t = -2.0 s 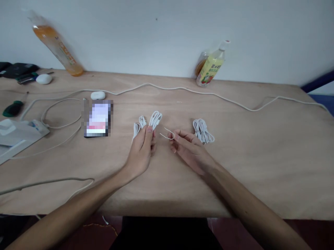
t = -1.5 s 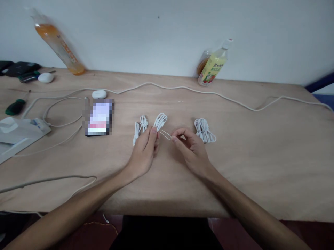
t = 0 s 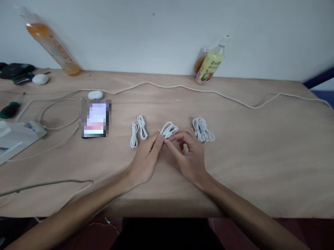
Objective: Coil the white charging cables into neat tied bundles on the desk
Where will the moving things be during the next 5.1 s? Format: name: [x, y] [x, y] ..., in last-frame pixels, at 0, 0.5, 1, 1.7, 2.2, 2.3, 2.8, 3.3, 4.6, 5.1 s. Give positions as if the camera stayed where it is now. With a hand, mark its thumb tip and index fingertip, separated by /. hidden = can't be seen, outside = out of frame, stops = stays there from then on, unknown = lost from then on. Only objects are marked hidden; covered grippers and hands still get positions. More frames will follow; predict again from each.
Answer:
coiled white charging cable: [166, 133] [162, 135] [165, 138] [166, 138] [166, 138] [164, 136] [164, 138] [165, 142] [159, 135] [159, 134]
left hand: [166, 134]/[161, 149] [161, 133]/[152, 150] [166, 136]/[154, 151] [170, 135]/[152, 153] [167, 136]/[153, 151] [164, 135]/[154, 147] [167, 137]/[155, 151] [167, 140]/[155, 154] [169, 139]/[165, 127] [166, 136]/[166, 126]
right hand: [166, 139]/[167, 143] [168, 144]/[169, 135] [161, 145]/[166, 145] [164, 145]/[168, 145] [164, 146]/[167, 144] [161, 148]/[166, 144] [165, 145]/[167, 146] [167, 146]/[167, 148] [169, 144]/[160, 146] [168, 143]/[161, 147]

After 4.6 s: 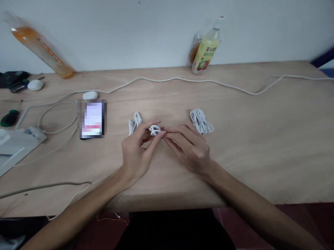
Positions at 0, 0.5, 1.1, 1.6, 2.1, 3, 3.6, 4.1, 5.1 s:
coiled white charging cable: [155, 131] [154, 130] [164, 129] [164, 128] [161, 128] [162, 134] [162, 134] [166, 141] [168, 145]
white twist tie: [163, 132] [161, 135] [167, 133] [170, 133] [169, 133] [170, 136] [171, 135] [171, 143] [174, 147]
left hand: [165, 134]/[161, 122] [162, 131]/[162, 122] [166, 135]/[161, 123] [166, 136]/[159, 124] [167, 136]/[159, 124] [170, 140]/[166, 135] [171, 138]/[168, 132] [175, 144]/[177, 137] [175, 147]/[178, 139]
right hand: [165, 139]/[156, 142] [164, 139]/[157, 143] [168, 134]/[167, 138] [167, 136]/[169, 130] [165, 136]/[165, 132] [164, 139]/[166, 135] [165, 137]/[166, 136] [170, 131]/[167, 133] [171, 132]/[170, 135]

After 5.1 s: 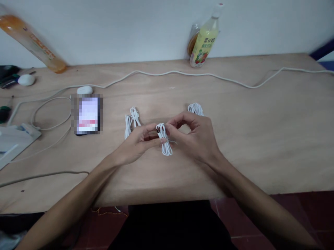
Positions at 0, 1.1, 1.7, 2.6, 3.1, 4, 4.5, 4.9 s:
coiled white charging cable: [164, 139] [156, 125] [156, 124] [153, 125] [155, 125] [154, 127] [153, 126] [156, 129]
white twist tie: [170, 141] [165, 124] [167, 129] [162, 135] [163, 138] stops
left hand: [171, 141]/[175, 133] [161, 125]/[159, 121] [162, 124]/[161, 119] [163, 124]/[157, 128] [165, 125]/[160, 126] [164, 125]/[160, 129] [165, 125]/[160, 132] [167, 126]/[160, 134]
right hand: [168, 126]/[167, 129] [159, 121]/[158, 141] [155, 127]/[164, 140] [161, 125]/[161, 141] [160, 126]/[160, 141] [158, 127]/[158, 141] [159, 127]/[164, 142] [161, 128]/[165, 145]

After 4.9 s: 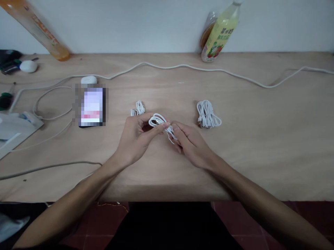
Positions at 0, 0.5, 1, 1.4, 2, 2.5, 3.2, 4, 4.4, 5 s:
coiled white charging cable: [163, 125] [160, 124] [159, 126] [159, 125] [160, 123] [162, 126] [168, 121] [168, 122] [171, 127] [170, 125]
white twist tie: [170, 137] [165, 130] [166, 132] [171, 134] [172, 130] [168, 128] [174, 124] [180, 123] stops
left hand: [177, 123]/[167, 130] [167, 118]/[162, 130] [166, 120]/[161, 130] [167, 122]/[163, 131] [166, 121]/[165, 126] [168, 123]/[165, 131] [177, 127]/[174, 118] [172, 128]/[174, 119] [168, 130]/[180, 122] [172, 130]/[177, 122]
right hand: [169, 124]/[172, 142] [180, 133]/[171, 125] [173, 138]/[173, 134] [170, 133]/[164, 138] [170, 130]/[166, 131] [174, 130]/[162, 132] [178, 122]/[173, 127] [176, 125]/[173, 125] [177, 125]/[174, 127] [177, 125]/[175, 128]

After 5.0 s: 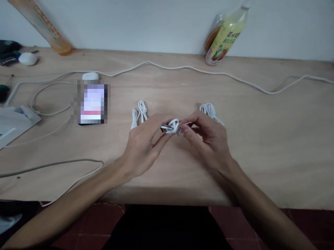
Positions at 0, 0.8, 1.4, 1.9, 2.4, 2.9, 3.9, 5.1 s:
coiled white charging cable: [173, 127] [179, 133] [175, 127] [174, 127] [173, 124] [173, 127] [181, 137] [174, 124]
white twist tie: [185, 124] [186, 124] [183, 129] [179, 128] [181, 126] [184, 128] [178, 125] [184, 128]
left hand: [175, 132]/[181, 124] [170, 135]/[186, 126] [179, 134]/[170, 117] [179, 133]/[172, 120] [177, 130]/[172, 118] [173, 132]/[176, 122] [170, 144]/[188, 140] [178, 133]/[171, 118]
right hand: [181, 127]/[178, 130] [173, 123]/[182, 134] [178, 130]/[181, 132] [176, 126]/[181, 132] [182, 127]/[179, 128] [182, 129]/[181, 131] [176, 124]/[181, 133] [183, 129]/[178, 127]

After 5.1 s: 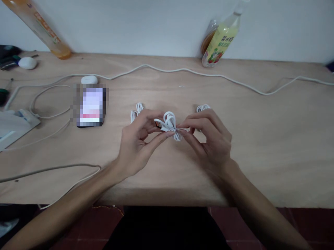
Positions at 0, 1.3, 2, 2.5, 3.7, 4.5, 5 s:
white twist tie: [181, 129] [178, 129] [178, 126] [179, 126] [170, 132] [172, 126] [166, 126]
left hand: [175, 135]/[167, 120] [175, 135]/[173, 123] [175, 131]/[171, 113] [173, 131]/[174, 112] [174, 130]/[181, 126] [175, 129]/[170, 118] [167, 122]/[163, 117]
right hand: [179, 131]/[174, 129] [178, 127]/[174, 133] [179, 125]/[177, 134] [183, 123]/[180, 124] [177, 129]/[173, 125] [178, 121]/[174, 123] [172, 132]/[162, 129]

